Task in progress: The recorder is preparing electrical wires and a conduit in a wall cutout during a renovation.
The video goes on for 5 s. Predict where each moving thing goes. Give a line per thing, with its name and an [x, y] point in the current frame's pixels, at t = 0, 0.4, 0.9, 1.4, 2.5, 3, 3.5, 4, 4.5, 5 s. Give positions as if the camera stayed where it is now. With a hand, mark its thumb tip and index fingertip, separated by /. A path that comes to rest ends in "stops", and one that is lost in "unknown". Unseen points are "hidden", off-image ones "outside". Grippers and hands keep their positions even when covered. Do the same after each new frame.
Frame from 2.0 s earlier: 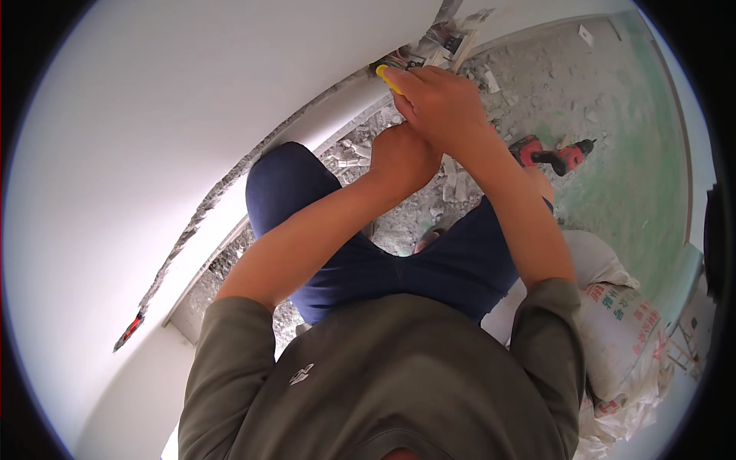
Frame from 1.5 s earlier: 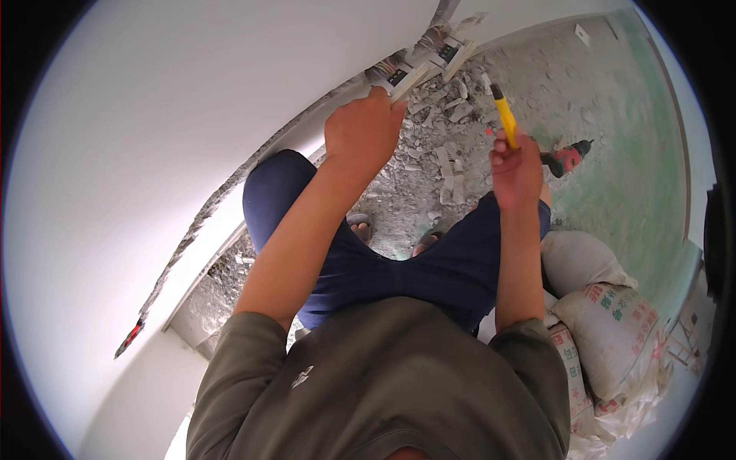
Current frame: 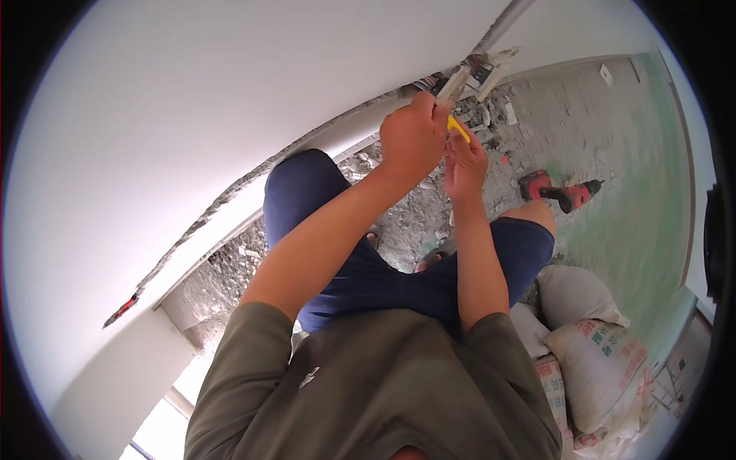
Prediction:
yellow-handled screwdriver: [454, 124] [464, 124] [470, 136] [476, 149] [428, 104] [458, 121] [497, 167] [445, 124] [427, 152] [440, 140]
wired wall socket with beige faceplate: [450, 87] [450, 86] [451, 88] [447, 93] [450, 97] [444, 102] [438, 102] [436, 100] [436, 108] [438, 111]
left hand: [445, 105]/[431, 114] [450, 108]/[434, 119] [449, 108]/[433, 118] [442, 124]/[429, 128] [423, 168]/[418, 155] [444, 156]/[429, 141] [420, 110]/[413, 124] [409, 111]/[411, 124] [423, 122]/[414, 126] [431, 128]/[415, 127]
right hand: [454, 129]/[452, 118] [458, 127]/[453, 115] [457, 124]/[452, 112] [497, 157]/[490, 146] [432, 125]/[433, 108] [482, 135]/[477, 123] [490, 164]/[477, 152] [429, 104]/[428, 112] [438, 103]/[427, 115] [443, 102]/[429, 113]

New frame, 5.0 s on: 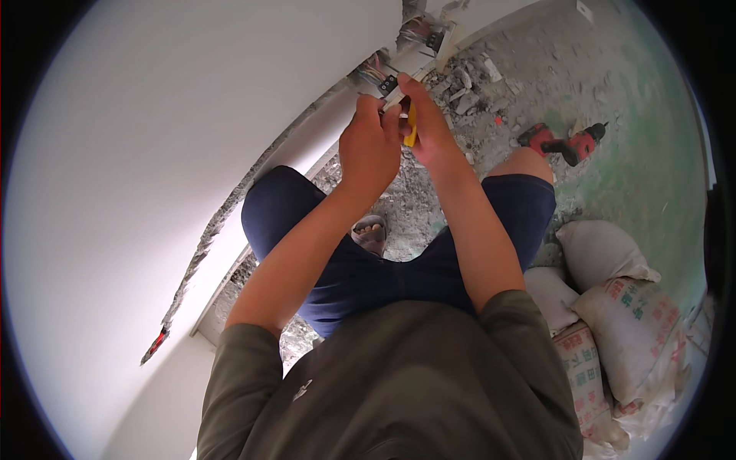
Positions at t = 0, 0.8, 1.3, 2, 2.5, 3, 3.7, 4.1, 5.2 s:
yellow-handled screwdriver: [412, 117] [415, 111] [407, 123] [421, 112] [438, 109] [442, 108] [442, 107] [357, 133] [332, 121]
wired wall socket with beige faceplate: [396, 89] [399, 92] [401, 95] [402, 94] [402, 95] [402, 93] [422, 105] stops
left hand: [396, 109]/[379, 111] [389, 114]/[373, 115] [388, 122]/[375, 121] [372, 120]/[351, 115] [357, 125]/[363, 123] [363, 106]/[371, 121] [353, 159]/[361, 145] [338, 180]/[355, 167] [302, 231]/[323, 221]
right hand: [402, 77]/[393, 92] [394, 76]/[385, 87] [393, 87]/[385, 88] [406, 92]/[395, 109] [438, 83]/[435, 85] [439, 84]/[436, 87] [443, 121]/[433, 109] [366, 148]/[350, 149] [343, 127]/[333, 130]

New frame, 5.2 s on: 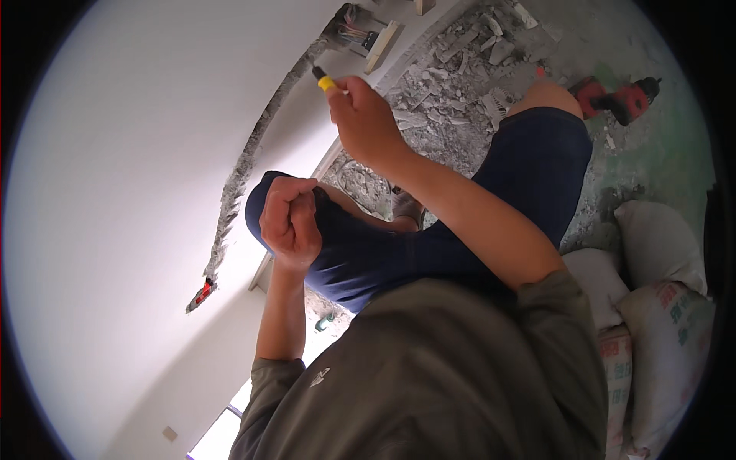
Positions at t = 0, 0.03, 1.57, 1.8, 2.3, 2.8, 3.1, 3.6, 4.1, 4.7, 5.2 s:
yellow-handled screwdriver: [327, 84] [328, 71] [273, 151] [295, 113] [268, 153] [261, 189] [257, 210] [251, 198] [260, 206] stops
left hand: [292, 191]/[310, 180] [289, 192]/[307, 181] [344, 352]/[354, 342] [345, 352]/[356, 342] [345, 356]/[361, 344] [349, 361]/[363, 350] [350, 360]/[362, 350] [352, 358]/[361, 349] [350, 357]/[362, 349] [354, 357]/[364, 350] [349, 354]/[359, 346]
right hand: [334, 88]/[333, 92] [334, 85]/[332, 88] [283, 145]/[289, 131] [293, 131]/[302, 117] [272, 171]/[278, 160] [269, 203]/[270, 195] [270, 221]/[265, 208] [265, 207]/[264, 199] [271, 212]/[268, 205] [273, 211]/[272, 206] [277, 215]/[279, 213]

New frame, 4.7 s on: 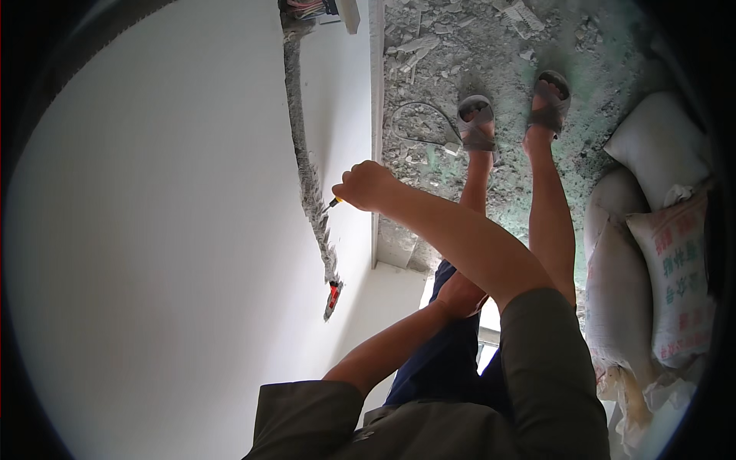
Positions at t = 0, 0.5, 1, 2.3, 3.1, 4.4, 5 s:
yellow-handled screwdriver: [337, 200] [338, 202] [328, 201] [342, 214] [327, 218] [326, 244] [336, 251]
left hand: [489, 293]/[496, 281] [483, 291]/[490, 279] [484, 291]/[491, 278] [481, 293]/[488, 280] [484, 294]/[491, 281] [474, 287]/[480, 277] [481, 291]/[486, 278]
right hand: [353, 196]/[349, 192] [358, 198]/[359, 195] [349, 197]/[350, 194] [356, 218]/[355, 210] [348, 212]/[351, 213] [347, 245]/[347, 245] [355, 252]/[354, 253]

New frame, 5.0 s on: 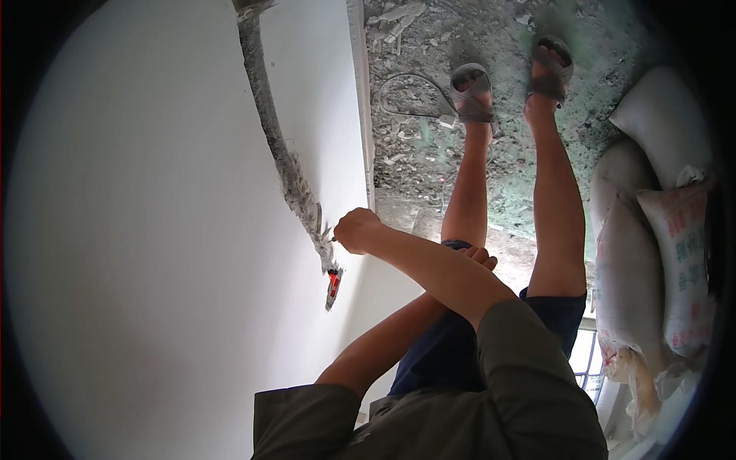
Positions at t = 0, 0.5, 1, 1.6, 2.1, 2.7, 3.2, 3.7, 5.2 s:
yellow-handled screwdriver: [333, 239] [341, 237] [333, 230] [341, 236] [348, 240] [303, 53] [286, 86] [287, 36] [296, 130]
left hand: [491, 275]/[495, 262] [488, 276]/[492, 261] [493, 274]/[497, 262] [485, 276]/[490, 263] [474, 269]/[478, 258] [487, 276]/[497, 258] [480, 272]/[489, 261] [481, 271]/[489, 260] [478, 266]/[486, 253]
right hand: [354, 239]/[353, 239] [355, 238]/[355, 235] [354, 229]/[354, 229] [337, 238]/[333, 235] [362, 239]/[363, 238] [292, 74]/[302, 62] [297, 100]/[297, 84] [295, 58]/[296, 44] [313, 136]/[310, 122]

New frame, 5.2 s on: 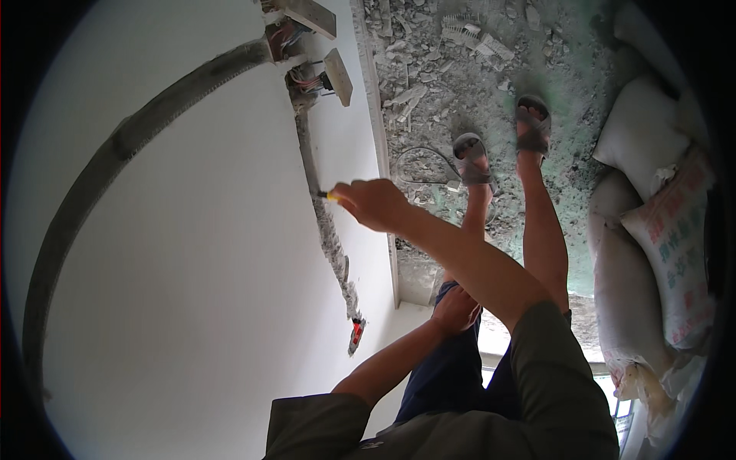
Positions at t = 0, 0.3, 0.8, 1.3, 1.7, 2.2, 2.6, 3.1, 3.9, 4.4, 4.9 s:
yellow-handled screwdriver: [330, 197] [325, 145] [339, 177] [297, 37] [288, 41] [282, 41] [278, 33] [272, 32] [282, 37] [289, 40] [280, 43]
right hand: [343, 201]/[341, 191] [333, 162]/[333, 151] [347, 191]/[347, 179] [309, 39]/[297, 31] [300, 39]/[290, 37] [288, 40]/[285, 37] [290, 35]/[287, 34] [283, 27]/[281, 26] [285, 35]/[285, 31] [289, 38]/[289, 34] [281, 42]/[284, 39]

